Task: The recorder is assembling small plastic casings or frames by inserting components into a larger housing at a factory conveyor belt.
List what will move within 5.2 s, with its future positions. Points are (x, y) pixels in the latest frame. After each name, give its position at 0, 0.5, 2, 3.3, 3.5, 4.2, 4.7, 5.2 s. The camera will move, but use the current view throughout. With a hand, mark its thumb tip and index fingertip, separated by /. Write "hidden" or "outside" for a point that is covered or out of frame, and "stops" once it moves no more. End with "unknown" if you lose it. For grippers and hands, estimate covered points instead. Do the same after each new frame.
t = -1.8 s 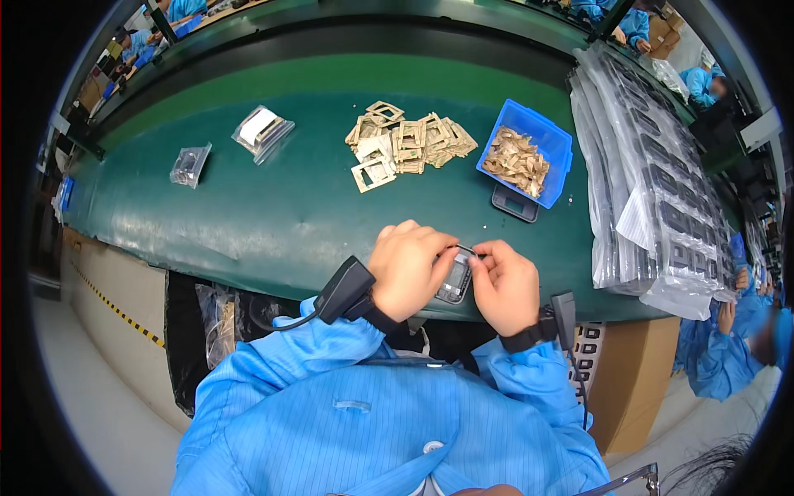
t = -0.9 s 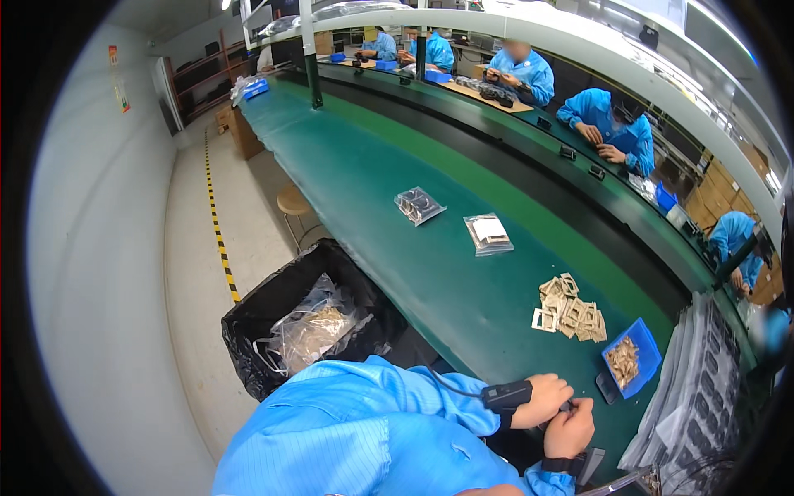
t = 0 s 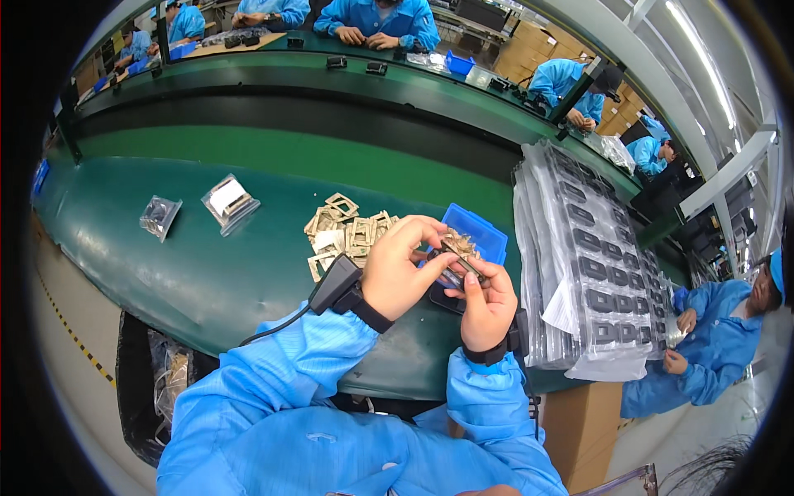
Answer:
black plastic casing: (459, 263) (455, 264) (463, 283) (455, 280) (457, 269) (460, 266) (495, 268) (479, 271)
left hand: (449, 259)/(442, 250) (441, 250)/(441, 246) (464, 273)/(469, 263) (449, 263)/(448, 256) (443, 258)/(445, 250) (445, 271)/(446, 264) (442, 262)/(439, 259) (449, 259)/(457, 239)
right hand: (468, 273)/(466, 258) (449, 292)/(461, 260) (490, 273)/(478, 271) (475, 271)/(471, 260) (472, 273)/(472, 259) (452, 283)/(459, 253) (506, 268)/(511, 255) (493, 265)/(493, 254)

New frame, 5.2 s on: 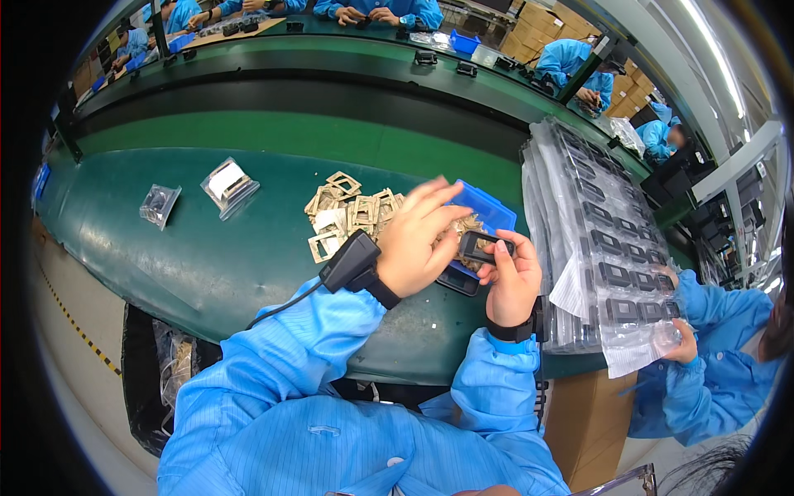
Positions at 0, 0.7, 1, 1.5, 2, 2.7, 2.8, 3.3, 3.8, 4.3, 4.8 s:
black plastic casing: (486, 249) (475, 265) (467, 277) (456, 335) (543, 257) (605, 190) (610, 183) hidden hidden hidden hidden
clear tray of black casings: (613, 233) (613, 233) (613, 233) (613, 233) (613, 233) (613, 233) (613, 233) (613, 233) (613, 233) (613, 233) (665, 263)
left hand: (454, 236)/(463, 215) (466, 255)/(457, 256) (471, 254)/(453, 265) (453, 239)/(451, 235) (457, 282)/(462, 274) (473, 328)/(465, 325) (465, 323)/(460, 320) (389, 199)/(384, 189) (387, 211)/(384, 195) (498, 302)/(504, 288) (620, 264)/(600, 265)
right hand: (501, 243)/(500, 232) (503, 246)/(486, 239) (485, 253)/(471, 243) (470, 326)/(474, 322) (604, 307)/(603, 303) (629, 184)/(638, 184) (619, 180)/(628, 179) (449, 299)/(455, 286) (522, 355)/(520, 353) (644, 342)/(632, 332) (646, 316)/(638, 319)

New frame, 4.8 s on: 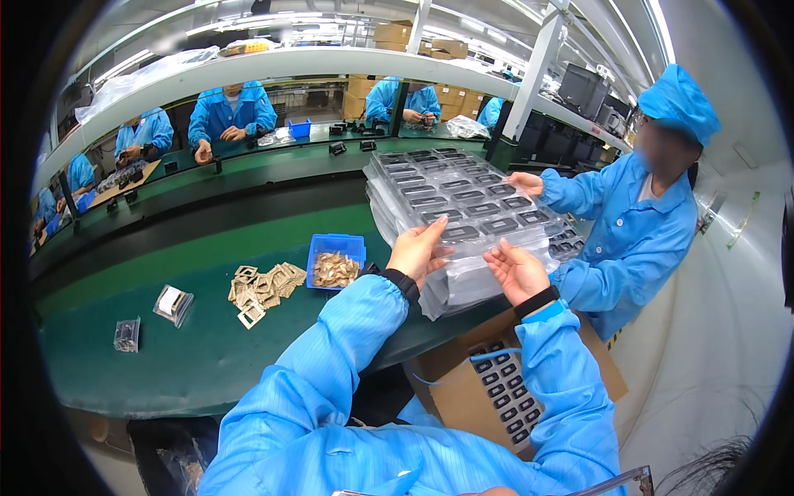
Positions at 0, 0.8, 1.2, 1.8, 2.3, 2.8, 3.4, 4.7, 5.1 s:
clear tray of black casings: (457, 193) (444, 225) (444, 232) (444, 233) (427, 231) (337, 224) (288, 247) (460, 216) (456, 208)
left hand: (444, 219)/(440, 231) (374, 216)/(372, 216) (380, 213)/(392, 218) (353, 195)/(390, 204) (309, 183)/(333, 167) (212, 196)/(232, 166) (171, 232)/(189, 201) (406, 224)/(395, 217) (396, 215)/(396, 210)
right hand: (504, 240)/(501, 246) (505, 280)/(491, 263) (491, 315)/(476, 316) (531, 288)/(513, 274) (484, 307)/(481, 272) (413, 306)/(406, 267) (362, 323)/(356, 281) (514, 255)/(540, 244) (516, 252)/(536, 246)

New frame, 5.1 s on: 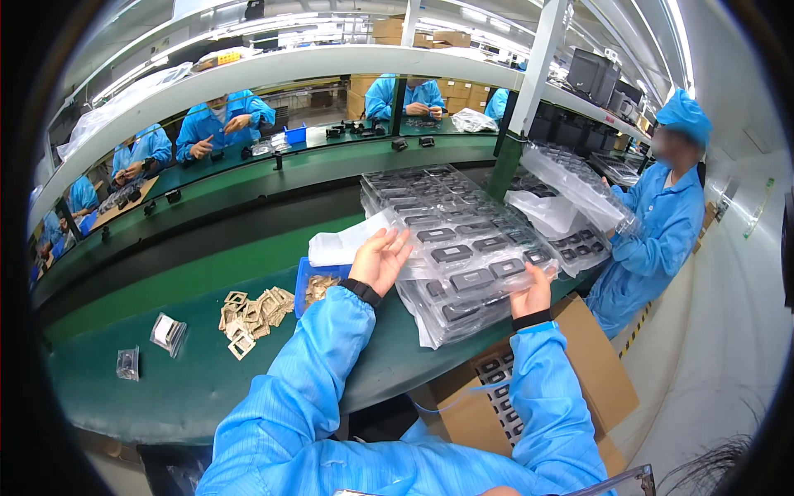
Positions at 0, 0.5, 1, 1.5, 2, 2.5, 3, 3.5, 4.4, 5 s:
clear tray of black casings: (453, 226) (455, 224) (465, 190) (486, 215) (502, 221) (475, 213) (459, 247) (460, 229) (453, 246) (446, 239)
left hand: (389, 232)/(390, 225) (387, 210)/(385, 209) (347, 152)/(372, 158) (373, 175)/(398, 185) (367, 171)/(414, 186) (315, 161)/(388, 143) (286, 181)/(308, 174) (326, 154)/(348, 163) (313, 243)/(324, 236) (273, 305)/(278, 305)
right hand: (526, 267)/(549, 256) (542, 261)/(561, 245) (580, 222)/(577, 204) (594, 250)/(599, 227) (612, 265)/(617, 239) (620, 272)/(602, 246) (595, 317)/(593, 281) (573, 290)/(585, 259) (514, 291)/(526, 298) (503, 298)/(534, 261)

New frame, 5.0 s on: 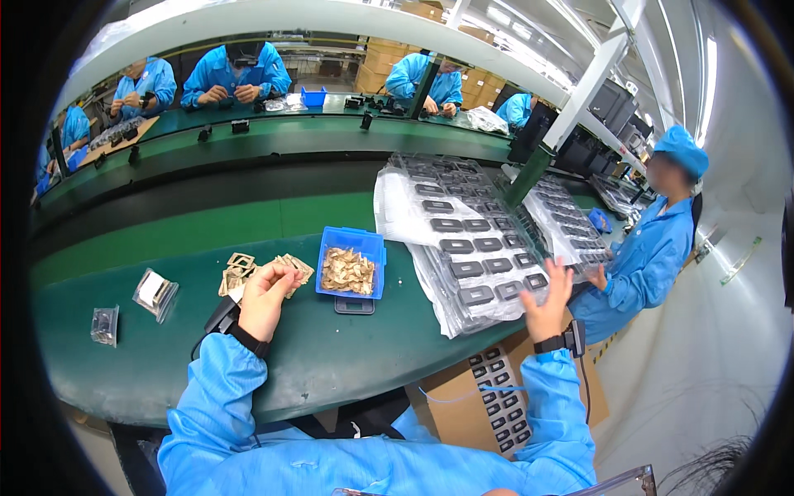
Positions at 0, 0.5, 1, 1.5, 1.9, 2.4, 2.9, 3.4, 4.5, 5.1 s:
black adhesive frame with tan backing: hidden hidden hidden hidden hidden (314, 274) (309, 269) (300, 255) (320, 249) (327, 243)
blue bin of paper scraps: (350, 263) (350, 263) (350, 263) (345, 254) (365, 249) stops
right hand: (517, 297)/(551, 268) (477, 324)/(497, 294) (428, 301)/(432, 298) (321, 289)/(323, 268) (343, 285)/(337, 260) (311, 278)/(311, 270) (304, 276)/(307, 271) (301, 258)/(309, 261) (328, 261)/(322, 253) (333, 258)/(329, 251)

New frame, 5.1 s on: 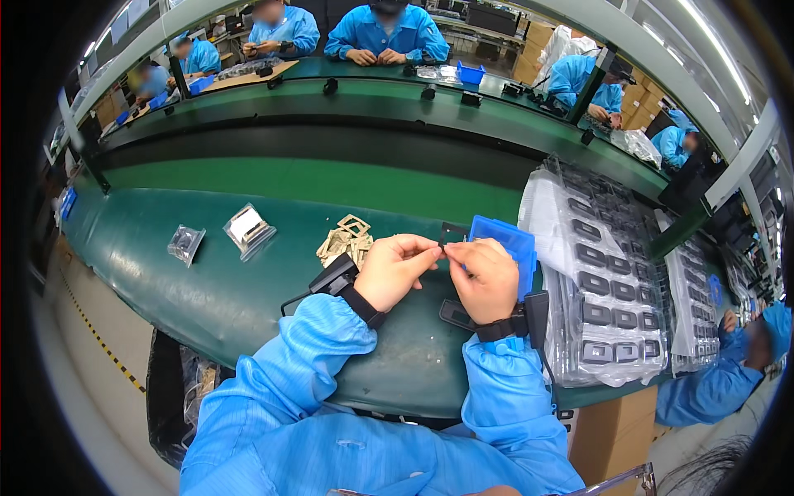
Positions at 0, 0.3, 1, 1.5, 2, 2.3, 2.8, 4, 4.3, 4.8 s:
black adhesive frame with tan backing: (454, 238) (459, 254) (505, 227) (507, 225) (502, 226) (453, 244) (449, 255) (440, 263) (441, 265) (448, 264)
left hand: (436, 253)/(439, 250) (434, 255)/(438, 254) (456, 265)/(463, 249) (458, 265)/(463, 257) (458, 260)/(461, 251) (435, 250)/(434, 243) (435, 260)/(439, 252) (435, 259)/(427, 254) (437, 262)/(426, 256) (436, 258)/(433, 254)
right hand: (456, 258)/(453, 249) (467, 255)/(464, 246) (520, 225)/(516, 233) (522, 224)/(516, 232) (517, 225)/(513, 231) (473, 246)/(472, 230) (460, 259)/(457, 243) (446, 267)/(439, 250) (448, 267)/(440, 255) (466, 255)/(456, 247)

